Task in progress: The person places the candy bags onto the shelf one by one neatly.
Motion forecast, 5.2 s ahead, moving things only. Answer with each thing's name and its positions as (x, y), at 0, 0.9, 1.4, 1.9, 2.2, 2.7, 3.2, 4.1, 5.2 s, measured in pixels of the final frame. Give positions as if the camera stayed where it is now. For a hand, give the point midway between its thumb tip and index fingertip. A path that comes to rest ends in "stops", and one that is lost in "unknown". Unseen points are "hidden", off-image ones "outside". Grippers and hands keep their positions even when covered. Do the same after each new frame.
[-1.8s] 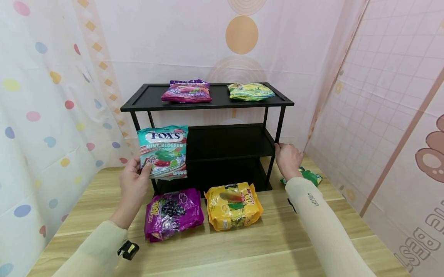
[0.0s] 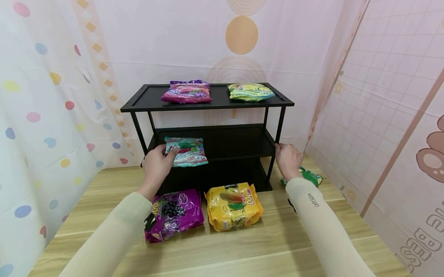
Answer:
teal Fox's Mint Blossom candy bag: (185, 152) (185, 152) (185, 152) (187, 150) (187, 149) (187, 148) (187, 148) (188, 146) (190, 144)
left hand: (163, 150) (176, 159) (179, 163) (181, 161) (181, 160) (181, 164) (183, 168) (185, 168) (188, 167)

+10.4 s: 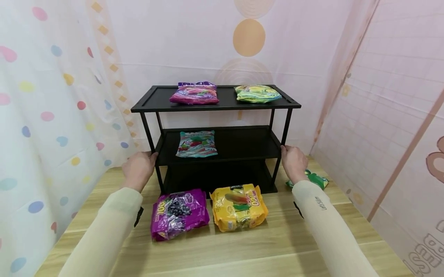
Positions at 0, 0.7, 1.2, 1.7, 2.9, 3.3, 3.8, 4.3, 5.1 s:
green Fox's Spring Tea candy bag: (311, 181) (311, 181) (311, 181) (304, 185) (306, 181) (304, 179) (303, 171) (305, 178) (305, 179)
right hand: (271, 146) (276, 156) (289, 159) (297, 170) (298, 186) (298, 183) (299, 171) (303, 167) (304, 164)

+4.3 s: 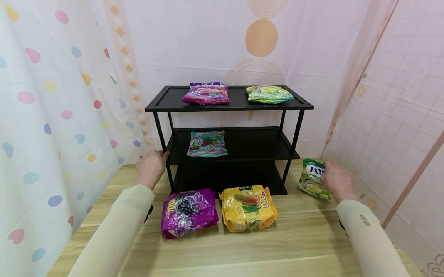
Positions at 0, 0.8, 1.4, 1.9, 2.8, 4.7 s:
green Fox's Spring Tea candy bag: (318, 180) (317, 182) (315, 190) (318, 188) (316, 188) (311, 191)
right hand: (314, 169) (316, 167) (305, 174) (298, 187) (299, 192) (311, 192)

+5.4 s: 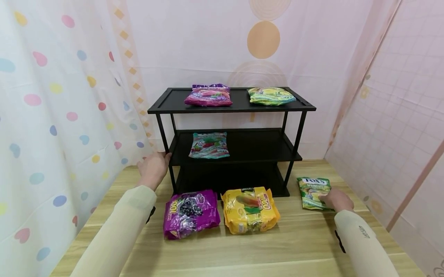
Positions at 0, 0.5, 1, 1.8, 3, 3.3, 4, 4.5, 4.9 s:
green Fox's Spring Tea candy bag: (316, 193) (317, 194) (315, 196) (311, 194) (326, 173) (333, 167) (309, 163) (294, 160) (287, 158)
right hand: (314, 197) (316, 198) (316, 199) (311, 195) (324, 180) (330, 175) (309, 171) (296, 166) (289, 162)

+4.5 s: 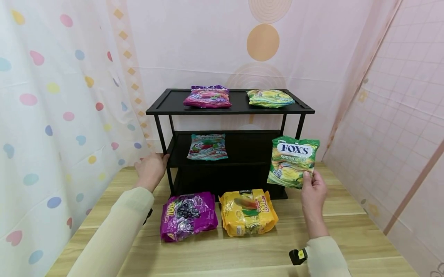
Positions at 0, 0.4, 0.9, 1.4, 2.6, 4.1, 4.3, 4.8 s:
green Fox's Spring Tea candy bag: (293, 162) (285, 160) (280, 155) (276, 152) (274, 156) (272, 151) stops
right hand: (295, 168) (288, 165) (283, 157) (280, 152) (273, 154) (261, 163) (262, 165) (261, 167)

